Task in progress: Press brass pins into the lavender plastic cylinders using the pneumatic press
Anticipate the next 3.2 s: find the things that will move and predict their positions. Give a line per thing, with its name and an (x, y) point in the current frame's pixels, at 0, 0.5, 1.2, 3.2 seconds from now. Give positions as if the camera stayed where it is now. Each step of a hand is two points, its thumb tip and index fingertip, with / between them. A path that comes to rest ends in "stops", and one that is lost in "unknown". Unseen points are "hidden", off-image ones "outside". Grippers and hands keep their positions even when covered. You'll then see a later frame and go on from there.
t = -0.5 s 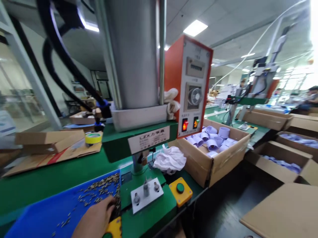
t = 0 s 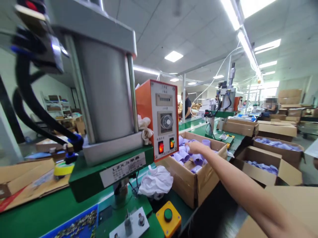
lavender plastic cylinder: hidden (193, 151) (126, 217) (124, 227)
right hand: (189, 147)/(189, 145) (184, 156)/(185, 141) (125, 218)/(124, 203) (155, 215)/(149, 213)

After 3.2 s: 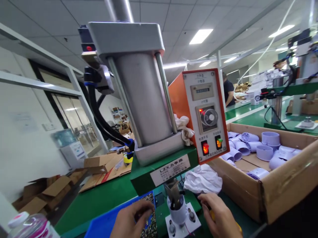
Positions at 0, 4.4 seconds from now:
left hand: (153, 206)/(157, 208) (151, 233)/(157, 233)
right hand: (203, 206)/(197, 202) (250, 150)/(244, 136)

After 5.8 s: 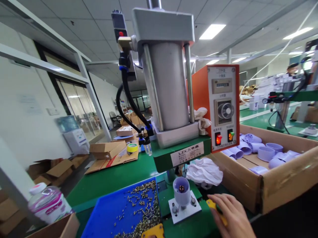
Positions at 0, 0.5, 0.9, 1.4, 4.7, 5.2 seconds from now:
right hand: (210, 212)/(205, 198) (202, 206)/(201, 185) (179, 202)/(177, 180) (180, 202)/(177, 177) unknown

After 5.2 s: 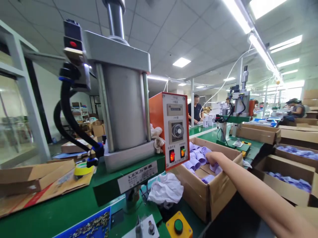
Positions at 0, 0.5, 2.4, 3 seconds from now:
lavender plastic cylinder: hidden (177, 190) (148, 229) (142, 223)

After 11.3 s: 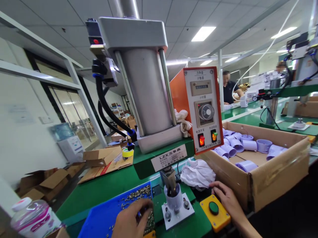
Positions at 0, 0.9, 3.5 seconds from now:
right hand: (213, 187)/(209, 188) (213, 187)/(210, 189) (208, 210)/(207, 192)

